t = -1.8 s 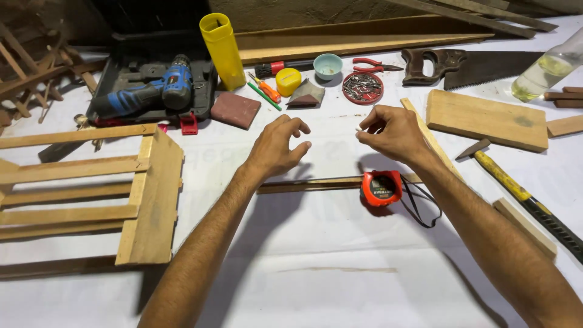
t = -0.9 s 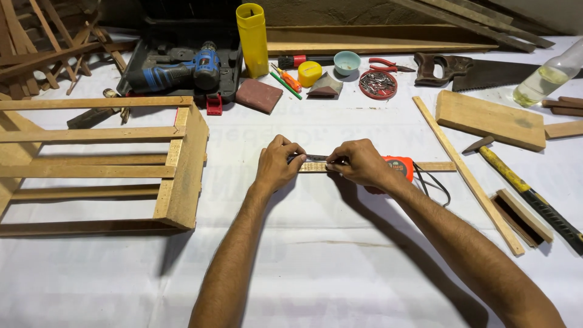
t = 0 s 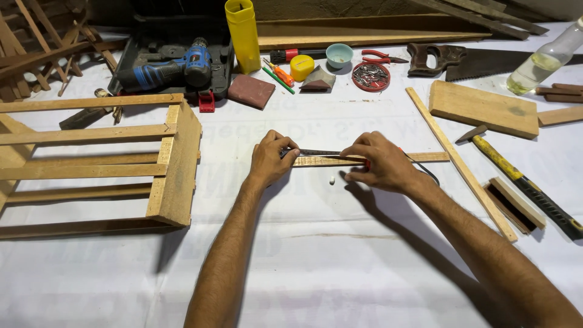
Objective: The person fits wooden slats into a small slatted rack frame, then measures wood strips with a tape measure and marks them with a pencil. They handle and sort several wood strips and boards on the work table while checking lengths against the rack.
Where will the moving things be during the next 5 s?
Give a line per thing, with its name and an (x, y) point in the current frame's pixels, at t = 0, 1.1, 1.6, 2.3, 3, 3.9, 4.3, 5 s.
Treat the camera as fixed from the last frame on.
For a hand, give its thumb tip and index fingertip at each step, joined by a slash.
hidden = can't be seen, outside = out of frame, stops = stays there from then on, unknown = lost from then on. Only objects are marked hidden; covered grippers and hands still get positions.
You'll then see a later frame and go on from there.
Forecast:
orange tape measure: (368, 165) (396, 161) (370, 166) (429, 155) (423, 160) (419, 161) (417, 161) (423, 159)
left hand: (298, 152)/(295, 152) (309, 165)/(306, 161) (279, 156)/(282, 157) (282, 152)/(282, 152) (284, 151)/(284, 152) stops
right hand: (346, 180)/(344, 162) (391, 167)/(392, 149) (357, 176)/(359, 144) (416, 166)/(418, 143) (406, 170)/(415, 144) (345, 160)/(343, 153) (332, 160)/(333, 154) (367, 175)/(357, 163)

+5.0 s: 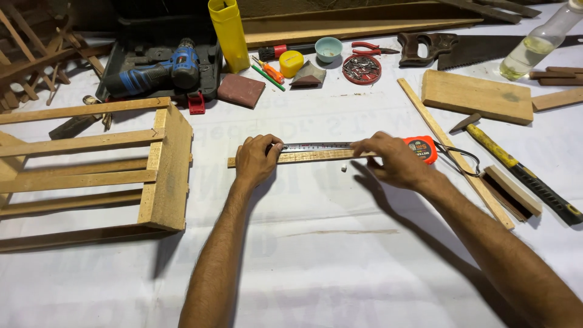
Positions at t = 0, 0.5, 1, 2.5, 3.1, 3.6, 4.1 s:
orange tape measure: (421, 150) (403, 155) (406, 157) (531, 157) (552, 153) (559, 160) (559, 160)
left hand: (281, 145)/(280, 149) (275, 139)/(275, 140) (305, 145)/(306, 143) (544, 148)/(555, 138) (551, 143)/(562, 128) (500, 132)/(508, 116) (356, 145)/(354, 133)
right hand: (365, 170)/(354, 158) (397, 173)/(397, 149) (410, 164)/(423, 138) (547, 160)/(578, 134) (575, 157)/outside (528, 149)/(557, 115) (393, 161)/(397, 148)

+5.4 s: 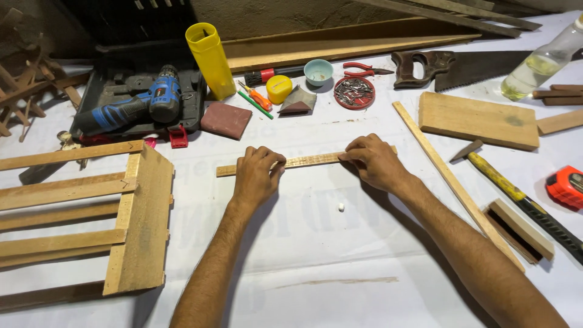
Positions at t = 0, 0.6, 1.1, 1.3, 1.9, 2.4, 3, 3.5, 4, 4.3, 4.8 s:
thin wood strip with saw marks: (308, 161) (312, 163) (313, 165) (313, 165) (313, 165) (313, 165) (313, 165) (313, 165) (309, 168) (317, 157) (335, 151)
smooth thin wood strip: (453, 180) (453, 180) (453, 180) (453, 182) (441, 167) (336, 189) (318, 194) (321, 198) (317, 205) stops
left hand: (283, 169)/(283, 163) (301, 175)/(301, 155) (426, 196)/(435, 173) (443, 201)/(453, 181) (436, 179)/(450, 165) (315, 198)/(312, 194) (289, 204)/(289, 201) (287, 211)/(287, 206) (268, 185)/(263, 176) (276, 166)/(275, 157) (293, 160)/(293, 150)
right hand: (350, 164)/(344, 159) (388, 177)/(378, 163) (478, 211)/(481, 195) (471, 218)/(480, 195) (485, 193)/(480, 182) (378, 201)/(371, 188) (360, 199)/(355, 191) (360, 203)/(355, 196) (346, 179)/(346, 161) (360, 157)/(357, 147) (377, 152)/(373, 141)

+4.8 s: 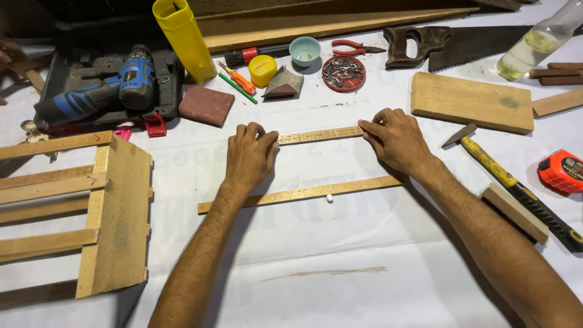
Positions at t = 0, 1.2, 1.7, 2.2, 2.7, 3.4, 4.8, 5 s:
orange tape measure: (562, 172) (562, 172) (562, 172) (562, 172) (562, 172) (562, 172) (502, 180) (403, 187)
smooth thin wood strip: (305, 193) (320, 181) (325, 175) (323, 182) (326, 191) (336, 192) (325, 198) (325, 198)
left hand: (276, 146)/(275, 136) (240, 208)/(237, 200) (257, 205)/(252, 199) (258, 206)/(256, 200) (260, 221)/(257, 214) (287, 217)/(280, 197) (454, 173)/(448, 161) (376, 190)/(371, 187)
right hand: (364, 136)/(360, 124) (355, 182)/(339, 173) (406, 190)/(401, 185) (399, 183)/(398, 173) (402, 197)/(401, 185) (407, 203)/(401, 180) (496, 192)/(494, 151) (392, 215)/(396, 171)

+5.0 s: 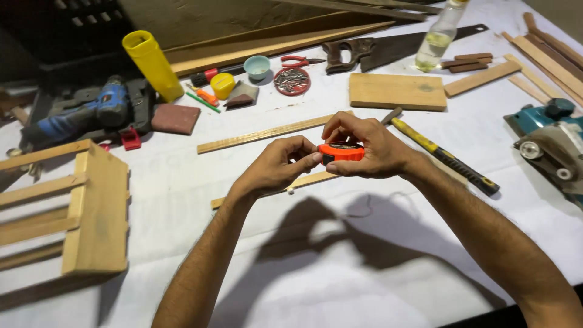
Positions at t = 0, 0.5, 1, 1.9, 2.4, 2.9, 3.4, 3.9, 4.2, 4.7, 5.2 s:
orange tape measure: (341, 153) (305, 179) (327, 175) (375, 162) (416, 152) (403, 153) (406, 153) (407, 156) (412, 158) (375, 154) (480, 160)
left hand: (320, 158)/(319, 159) (217, 207)/(209, 212) (218, 201)/(211, 208) (253, 193)/(245, 193) (303, 178)/(294, 180) (299, 178)/(292, 179) (300, 178)/(293, 179) (298, 180)/(295, 179) (301, 182)/(296, 180) (351, 151)/(357, 136) (455, 157)/(472, 143)
right hand: (329, 170)/(328, 137) (298, 180)/(296, 182) (318, 171)/(317, 175) (362, 157)/(354, 161) (402, 154)/(402, 154) (391, 156)/(396, 156) (392, 157)/(395, 158) (396, 159)/(397, 159) (402, 160)/(402, 161) (359, 165)/(362, 144) (460, 174)/(485, 145)

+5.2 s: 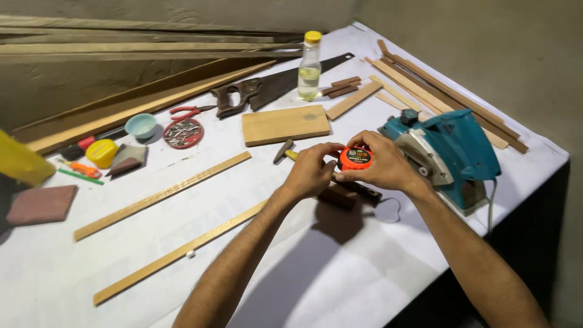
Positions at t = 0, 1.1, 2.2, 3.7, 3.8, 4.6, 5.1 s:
orange tape measure: (356, 159) (371, 157) stops
smooth thin wood strip: (189, 247) (189, 247) (209, 225) (211, 223) (212, 223) (200, 240) (200, 240)
left hand: (335, 163)/(344, 147) (298, 153)/(300, 138) (108, 299)/(97, 287) (101, 301)/(94, 296) (101, 301)/(94, 296) (153, 218)/(138, 200) (234, 126)/(222, 104)
right hand: (340, 178)/(352, 147) (317, 159)/(318, 141) (214, 230)/(200, 223) (208, 234)/(197, 230) (207, 234)/(197, 230) (226, 195)/(219, 173) (310, 93)/(305, 73)

